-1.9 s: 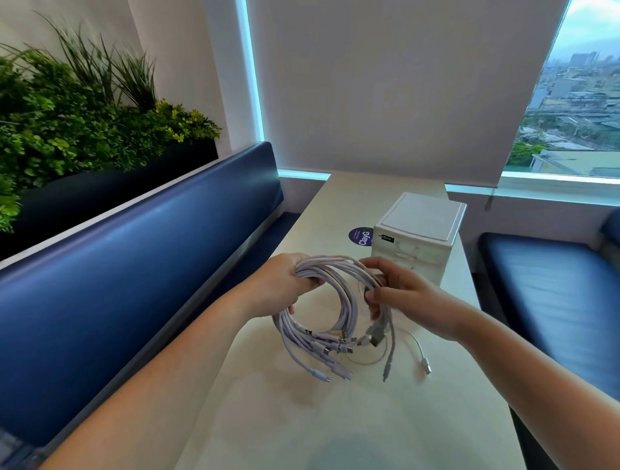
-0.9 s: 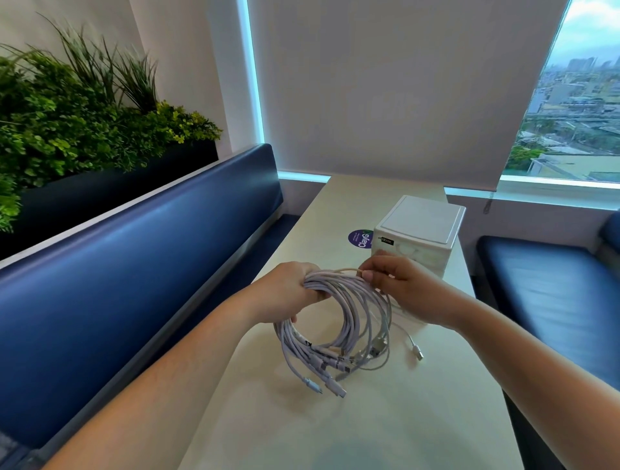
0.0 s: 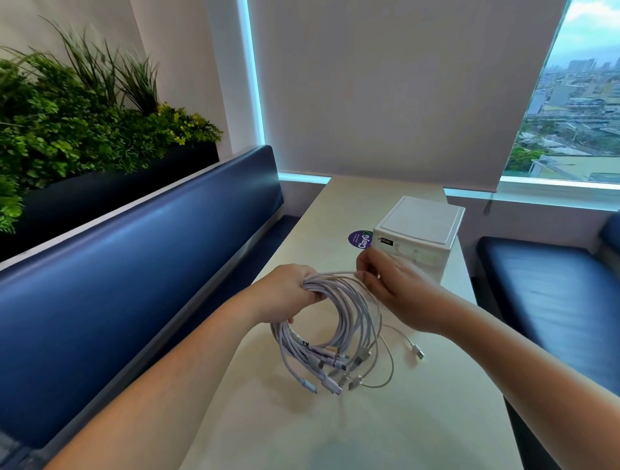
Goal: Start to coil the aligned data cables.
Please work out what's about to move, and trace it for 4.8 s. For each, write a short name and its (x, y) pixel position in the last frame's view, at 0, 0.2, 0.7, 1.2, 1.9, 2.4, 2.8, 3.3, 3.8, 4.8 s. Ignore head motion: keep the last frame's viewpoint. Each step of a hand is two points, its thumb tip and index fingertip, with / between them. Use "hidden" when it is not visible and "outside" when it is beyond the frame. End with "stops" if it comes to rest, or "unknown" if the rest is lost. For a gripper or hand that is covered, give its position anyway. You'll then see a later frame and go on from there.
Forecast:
bundle of white data cables: (329, 326) (329, 329) (305, 297) (326, 318) (326, 317) (318, 307) (326, 309) (333, 306) (334, 302) (337, 298)
left hand: (328, 286)/(322, 293) (327, 290)/(324, 296) (304, 262)/(309, 266) (328, 282)/(327, 292) (323, 282)/(323, 290) (316, 271)/(320, 276) (323, 274)/(326, 280) (328, 275)/(328, 284) (326, 275)/(334, 278) (331, 267)/(331, 277)
right hand: (358, 272)/(362, 277) (355, 271)/(360, 275) (382, 303)/(393, 323) (379, 271)/(386, 263) (357, 300)/(371, 309) (370, 329)/(369, 331) (378, 316)/(378, 315) (372, 287)/(369, 286) (359, 286)/(358, 284) (355, 302)/(341, 289)

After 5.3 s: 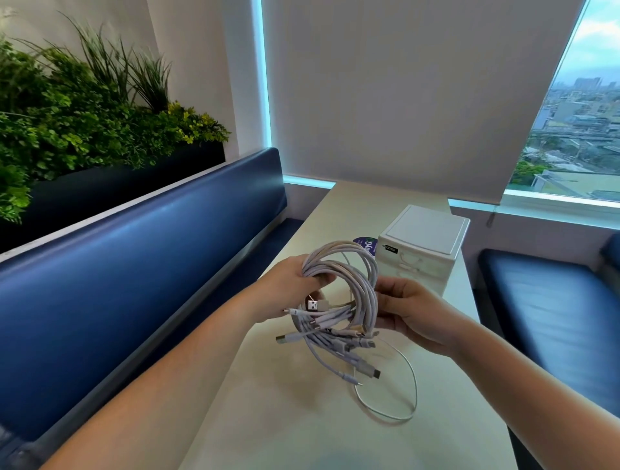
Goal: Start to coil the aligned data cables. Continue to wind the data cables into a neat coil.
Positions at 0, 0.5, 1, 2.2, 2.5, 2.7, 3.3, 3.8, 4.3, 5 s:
left hand: (334, 271)/(334, 279) (332, 266)/(331, 274) (334, 260)/(337, 267) (337, 264)/(334, 278) (339, 270)/(333, 288) (339, 273)/(332, 291) (341, 268)/(342, 278) (337, 264)/(340, 277) (329, 254)/(328, 264) (331, 268)/(328, 281)
right hand: (366, 302)/(349, 297) (373, 282)/(348, 288) (374, 282)/(358, 279) (373, 266)/(362, 278) (371, 267)/(363, 274) (369, 273)/(361, 261) (371, 263)/(363, 255) (369, 270)/(344, 252) (348, 279)/(350, 265) (346, 280)/(352, 282)

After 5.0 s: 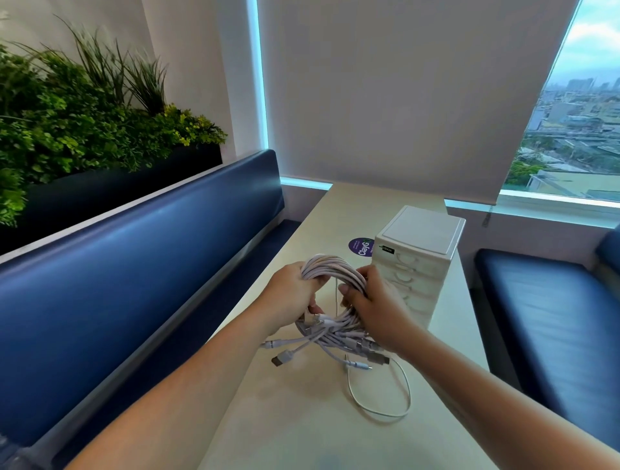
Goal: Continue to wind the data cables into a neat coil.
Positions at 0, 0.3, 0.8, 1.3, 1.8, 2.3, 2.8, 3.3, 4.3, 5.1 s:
bundle of white data cables: (332, 308) (331, 309) (332, 312) (333, 353) (326, 347) (326, 354) (319, 409) (316, 417) stops
left hand: (326, 269)/(324, 282) (323, 269)/(324, 273) (332, 297)/(326, 300) (333, 332)/(334, 331) (331, 310)/(328, 321) (315, 323)/(315, 333) (311, 378)/(311, 389) (313, 383)/(309, 397) (320, 386)/(319, 397) (317, 382)/(314, 394)
right hand: (342, 281)/(348, 283) (338, 283)/(340, 289) (340, 289)/(347, 291) (335, 324)/(334, 317) (344, 302)/(338, 267) (348, 323)/(333, 320) (328, 388)/(325, 359) (327, 389)/(314, 379) (326, 386)/(335, 388) (329, 390)/(338, 389)

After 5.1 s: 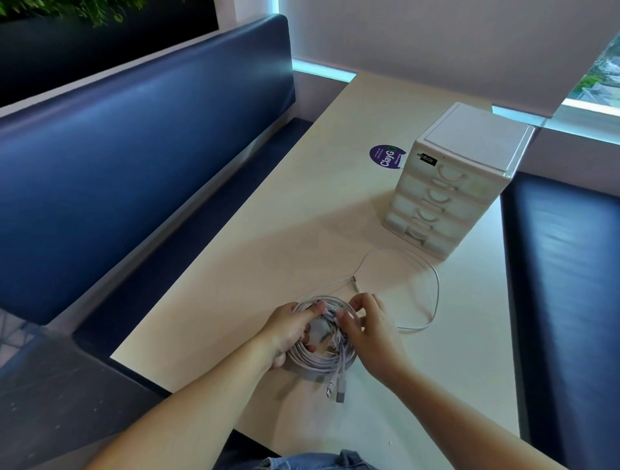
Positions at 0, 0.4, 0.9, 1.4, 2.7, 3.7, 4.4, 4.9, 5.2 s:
bundle of white data cables: (324, 336) (319, 338) (320, 335) (318, 338) (325, 318) (336, 296) (320, 310) stops
left hand: (325, 302)/(320, 312) (325, 299)/(324, 312) (317, 293)/(322, 310) (317, 294)/(319, 309) (290, 277)/(318, 307) (308, 285)/(330, 282) (333, 281)/(329, 283) (325, 266)/(320, 277) (328, 267)/(324, 281)
right hand: (337, 311)/(347, 311) (340, 316)/(338, 295) (348, 309)/(348, 292) (348, 347)/(347, 322) (332, 294)/(336, 290) (342, 275)/(347, 277) (315, 287)/(321, 275) (309, 288)/(319, 278) (312, 288)/(325, 282)

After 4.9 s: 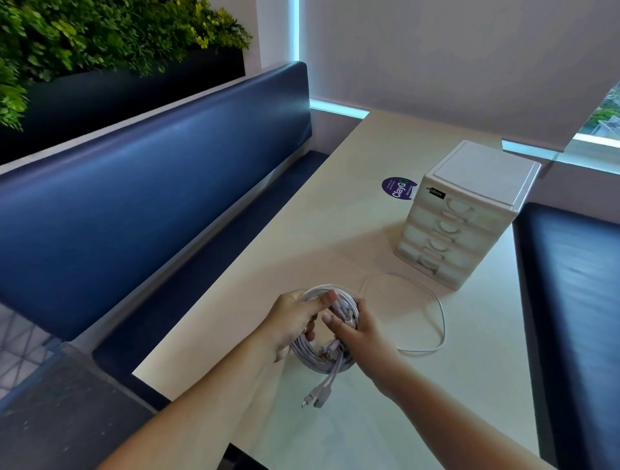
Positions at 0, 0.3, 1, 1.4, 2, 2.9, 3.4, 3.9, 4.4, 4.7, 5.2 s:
bundle of white data cables: (325, 330) (329, 333) (335, 330) (337, 326) (335, 349) (338, 319) (339, 315) (337, 314) (341, 317) (342, 320) (341, 310)
left hand: (339, 292)/(334, 303) (341, 293)/(337, 306) (345, 287)/(341, 301) (346, 284)/(342, 298) (352, 309)/(339, 316) (337, 276)/(336, 292) (337, 273)/(336, 289) (333, 273)/(333, 287) (342, 275)/(338, 285) (332, 269)/(337, 289) (320, 260)/(335, 278)
right hand: (323, 312)/(333, 303) (326, 313)/(338, 308) (326, 312)/(332, 298) (332, 310)/(338, 293) (354, 279)/(346, 283) (368, 316)/(359, 308) (366, 304)/(356, 304) (368, 302)/(370, 281) (362, 289)/(355, 293) (370, 291)/(367, 282) (367, 289)/(353, 278)

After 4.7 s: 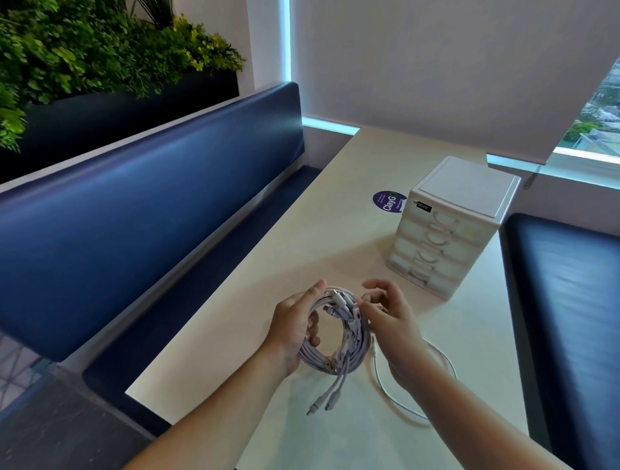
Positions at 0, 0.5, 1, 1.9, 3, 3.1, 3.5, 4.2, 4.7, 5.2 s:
bundle of white data cables: (334, 331) (333, 322) (333, 324) (336, 322) (342, 334) (343, 334) (338, 330) (299, 320) (304, 311) (313, 311)
left hand: (324, 282)/(329, 301) (312, 273)/(327, 291) (317, 274)/(330, 292) (310, 276)/(323, 300) (324, 285)/(336, 301) (326, 285)/(336, 302) (323, 283)/(335, 300) (287, 277)/(276, 304) (292, 266)/(290, 290) (301, 266)/(298, 284)
right hand: (360, 302)/(357, 293) (357, 300)/(344, 290) (380, 288)/(360, 307) (336, 323)/(326, 325) (345, 341)/(334, 305) (347, 337)/(337, 304) (327, 314)/(334, 278) (394, 286)/(392, 298) (423, 334)/(389, 270) (345, 302)/(345, 275)

